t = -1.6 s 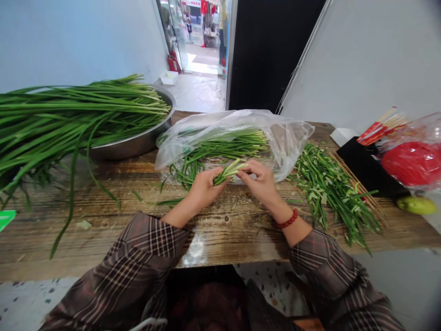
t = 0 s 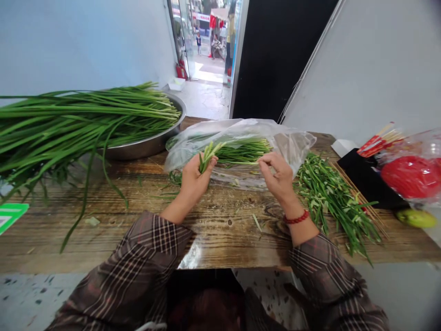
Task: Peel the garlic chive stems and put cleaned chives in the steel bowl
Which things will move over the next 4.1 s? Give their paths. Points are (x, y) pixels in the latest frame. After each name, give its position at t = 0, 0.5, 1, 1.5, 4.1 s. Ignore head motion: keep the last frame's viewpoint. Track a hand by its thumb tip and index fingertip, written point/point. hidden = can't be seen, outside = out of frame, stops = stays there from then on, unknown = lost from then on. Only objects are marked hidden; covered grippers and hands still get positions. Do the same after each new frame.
handful of garlic chives: (204, 164) (223, 175) (224, 176) (221, 174) (180, 153)
translucent plastic bag: (241, 139) (241, 139) (241, 139) (241, 139) (227, 123)
medium pile of unpeeled garlic chives: (236, 152) (236, 152) (236, 152) (236, 152) (227, 150)
left hand: (214, 159)/(216, 163) (233, 178)/(230, 186) (234, 178)/(228, 189) (228, 176)/(222, 185) (189, 150)/(192, 146)
right hand: (260, 163)/(256, 166) (252, 164)/(250, 173) (241, 177)/(241, 164) (259, 168)/(257, 171) (240, 103)/(240, 110)

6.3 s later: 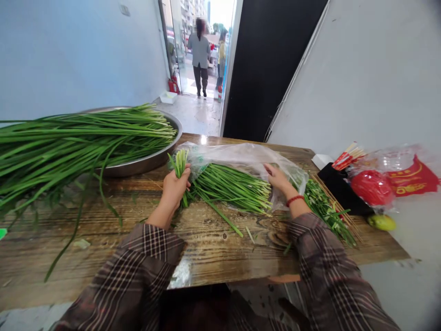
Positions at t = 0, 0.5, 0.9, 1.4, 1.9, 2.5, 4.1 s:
handful of garlic chives: (181, 170) (181, 171) (181, 171) (176, 171) (168, 165) (50, 182) outside
translucent plastic bag: (245, 160) (242, 162) (234, 165) (234, 160) (230, 154) (228, 165) (228, 165)
medium pile of unpeeled garlic chives: (233, 186) (233, 186) (233, 186) (224, 180) (223, 182) (223, 182) (210, 186)
few long chive stalks: (221, 214) (221, 214) (221, 214) (221, 214) (221, 214) (225, 227) hidden
left hand: (191, 170)/(190, 165) (189, 170)/(190, 166) (189, 170)/(190, 166) (186, 169)/(187, 165) (181, 161)/(182, 159) (47, 143)/(70, 145) (13, 210)/outside
right hand: (267, 174)/(263, 166) (277, 162)/(293, 134) (266, 185)/(260, 177) (249, 194)/(248, 174) (259, 194)/(266, 166) (241, 224)/(239, 217) (218, 192)/(214, 184)

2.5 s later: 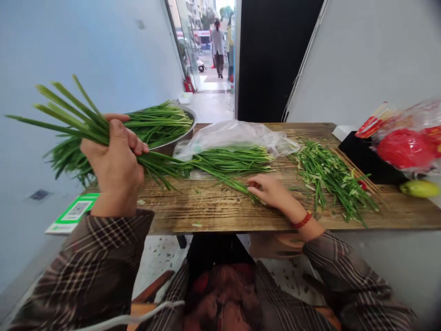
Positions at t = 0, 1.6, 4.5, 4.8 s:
handful of garlic chives: (121, 143) (75, 157) (194, 162) (196, 163)
translucent plastic bag: (234, 140) (234, 140) (247, 136) (244, 134)
medium pile of unpeeled garlic chives: (231, 160) (221, 158) (245, 159) (241, 153)
left hand: (116, 118)/(126, 121) (109, 156)/(97, 143) (217, 156)/(213, 154) (218, 159)/(215, 156)
right hand: (249, 189)/(248, 185) (230, 167)/(226, 161) (275, 145)/(273, 148) (279, 133)/(278, 123)

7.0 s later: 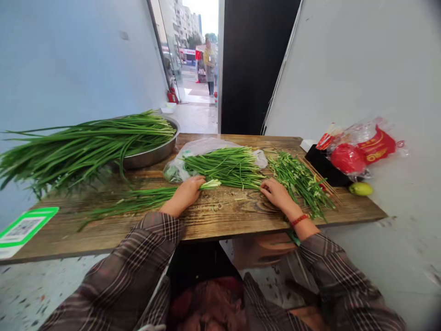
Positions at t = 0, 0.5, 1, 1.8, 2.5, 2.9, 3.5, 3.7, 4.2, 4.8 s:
handful of garlic chives: (176, 192) (175, 181) (193, 165) (202, 179) (203, 180) (204, 180) (208, 180) (205, 180) (205, 184) (192, 173)
left hand: (199, 189)/(208, 185) (197, 167)/(200, 166) (208, 157)/(209, 157) (225, 170)/(224, 174) (224, 171)/(221, 176) (225, 172)/(224, 173) (225, 172)/(226, 174) (221, 172)/(219, 177) (223, 174)/(224, 175) (208, 159)/(206, 162)
right hand: (261, 189)/(260, 188) (255, 171)/(254, 173) (251, 149)/(250, 153) (234, 163)/(232, 160) (247, 155)/(247, 158) (229, 168)/(236, 165) (238, 167)/(236, 162) (259, 156)/(257, 155) (232, 172)/(231, 172) (232, 170)/(233, 178)

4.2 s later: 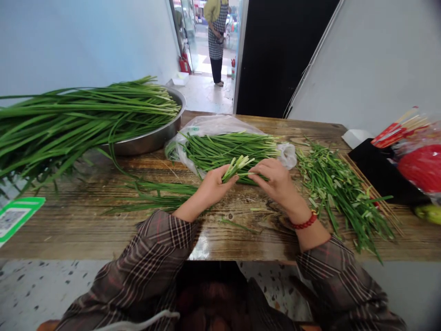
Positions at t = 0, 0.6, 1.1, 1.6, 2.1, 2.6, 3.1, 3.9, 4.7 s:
handful of garlic chives: (212, 187) (196, 171) (190, 167) (198, 176) (205, 179) (214, 185) (210, 180) (210, 180) (213, 184)
thin wilted chive leaf: (238, 224) (238, 224) (254, 226) (264, 220) stops
left hand: (237, 176)/(238, 177) (217, 154)/(215, 156) (209, 160)/(212, 156) (225, 164)/(223, 161) (232, 168)/(226, 176) (237, 182)/(241, 182) (231, 170)/(228, 176) (232, 170)/(230, 175) (237, 176)/(235, 180)
right hand: (250, 175)/(249, 174) (251, 173)/(251, 183) (240, 223)/(245, 225) (264, 183)/(264, 182) (261, 183)/(260, 183) (257, 172)/(254, 181) (261, 165)/(258, 165) (254, 169)/(252, 169) (248, 174)/(246, 175)

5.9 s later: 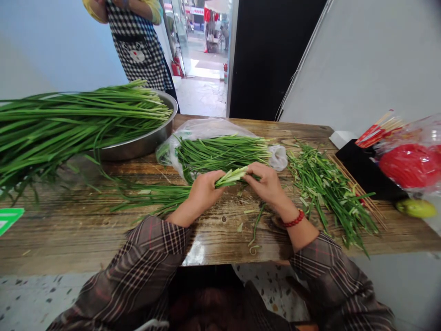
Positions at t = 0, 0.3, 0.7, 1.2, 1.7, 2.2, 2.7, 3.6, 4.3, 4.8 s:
handful of garlic chives: (205, 188) (205, 190) (200, 186) (204, 187) (195, 182) (196, 180) (204, 183) (206, 187) (198, 183) (185, 175)
left hand: (226, 183)/(227, 185) (220, 188)/(229, 186) (224, 173)/(218, 184) (229, 179)/(225, 185) (211, 182)/(221, 172) (217, 166)/(216, 171) (226, 176)/(230, 172) (229, 180)/(226, 185) (223, 168)/(221, 168) (204, 170)/(207, 160)
right hand: (242, 176)/(243, 180) (247, 168)/(245, 175) (248, 177)/(248, 176) (238, 176)/(240, 181) (272, 154)/(269, 157) (266, 157)/(264, 159) (249, 167)/(248, 171) (240, 172)/(241, 173) (245, 192)/(241, 196) (255, 182)/(250, 187)

